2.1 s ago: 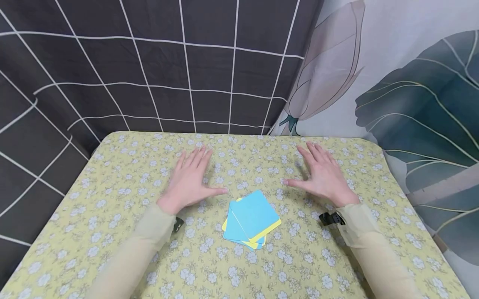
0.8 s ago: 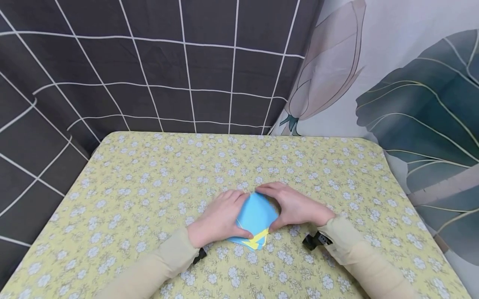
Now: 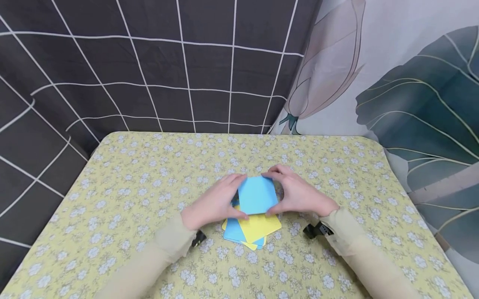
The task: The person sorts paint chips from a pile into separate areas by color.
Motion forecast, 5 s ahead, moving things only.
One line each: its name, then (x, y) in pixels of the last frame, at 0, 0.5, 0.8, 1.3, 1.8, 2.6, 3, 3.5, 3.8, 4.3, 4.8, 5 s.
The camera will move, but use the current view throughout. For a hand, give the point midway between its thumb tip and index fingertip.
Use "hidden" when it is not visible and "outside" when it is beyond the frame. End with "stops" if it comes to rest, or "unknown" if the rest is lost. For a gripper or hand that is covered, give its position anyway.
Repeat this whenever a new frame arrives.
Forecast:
blue square paint chip: (257, 195) (262, 163) (263, 168) stops
yellow square paint chip: (258, 223) (258, 223) (258, 223) (258, 223) (258, 223) (257, 219) (252, 208) (237, 190) (229, 177) (221, 166) stops
left hand: (251, 196) (256, 163) (258, 168) (259, 172) (255, 212) (254, 222) (245, 211) (229, 192) (222, 178) (213, 166) stops
right hand: (267, 195) (271, 164) (272, 169) (271, 171) (272, 201) (267, 217) (264, 207) (249, 190) (241, 178) (232, 167) stops

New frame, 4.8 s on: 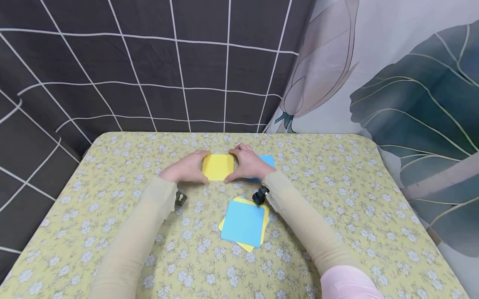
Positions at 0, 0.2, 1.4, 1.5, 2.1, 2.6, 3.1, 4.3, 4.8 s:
blue square paint chip: (242, 223) (242, 223) (242, 223) (242, 223) (244, 223) (244, 222) (246, 215) (259, 174) (260, 162)
left hand: (210, 166) (212, 165) (237, 211) (239, 215) (239, 221) (241, 220) (242, 214) (251, 174) (254, 161)
right hand: (228, 166) (229, 163) (252, 187) (253, 192) (257, 224) (257, 226) (258, 218) (273, 175) (272, 162)

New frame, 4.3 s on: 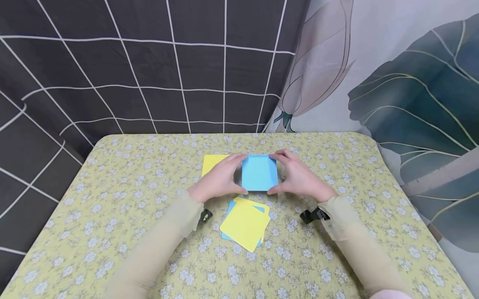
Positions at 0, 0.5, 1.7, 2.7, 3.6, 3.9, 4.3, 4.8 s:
blue square paint chip: (259, 173) (259, 162) (258, 167) stops
yellow square paint chip: (245, 226) (245, 226) (245, 226) (245, 226) (245, 227) (246, 223) (245, 215) (241, 200)
left hand: (251, 173) (253, 161) (252, 167) (252, 179) (243, 221) (244, 217) (243, 211) (238, 198)
right hand: (272, 174) (272, 161) (270, 166) (266, 176) (259, 223) (259, 227) (257, 218) (251, 202)

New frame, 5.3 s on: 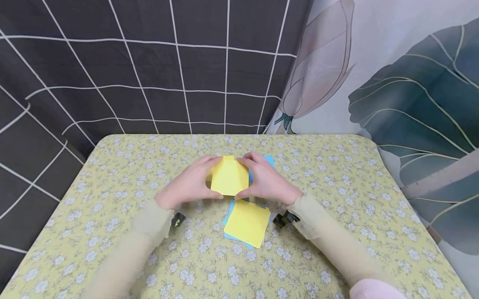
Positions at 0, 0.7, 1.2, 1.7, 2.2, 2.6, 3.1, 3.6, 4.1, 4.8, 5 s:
yellow square paint chip: (230, 177) (218, 158) (217, 166) stops
left hand: (225, 177) (213, 158) (212, 167) (212, 167) (212, 167) (218, 167) (232, 181) (244, 207) (246, 218) stops
right hand: (239, 179) (226, 158) (226, 166) (227, 167) (226, 165) (230, 162) (243, 167) (251, 181) (262, 208) (261, 227) (262, 225)

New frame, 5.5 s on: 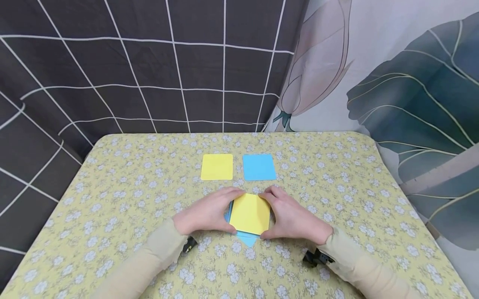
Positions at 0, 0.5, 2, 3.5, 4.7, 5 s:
yellow square paint chip: (250, 213) (246, 204) (214, 162) (217, 166) stops
left hand: (244, 213) (239, 203) (207, 161) (210, 166) (229, 185) (236, 197)
right hand: (262, 216) (256, 205) (224, 163) (227, 165) (244, 174) (252, 188)

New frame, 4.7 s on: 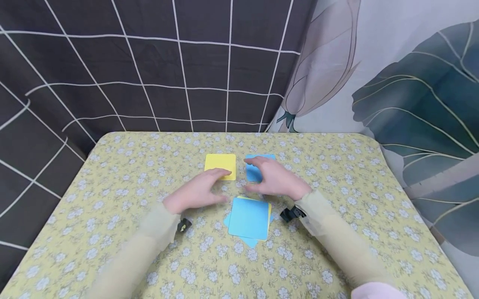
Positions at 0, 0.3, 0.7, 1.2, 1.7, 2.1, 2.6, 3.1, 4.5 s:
blue square paint chip: (249, 218) (249, 218) (249, 218) (250, 219) (250, 218) (251, 216) (254, 207) (258, 194) (261, 159)
left hand: (232, 185) (239, 197) (245, 212) (246, 220) (247, 219) (247, 216) (249, 207) (252, 194) (257, 158)
right hand: (247, 174) (255, 189) (262, 207) (263, 220) (262, 223) (263, 220) (265, 208) (268, 195) (270, 159)

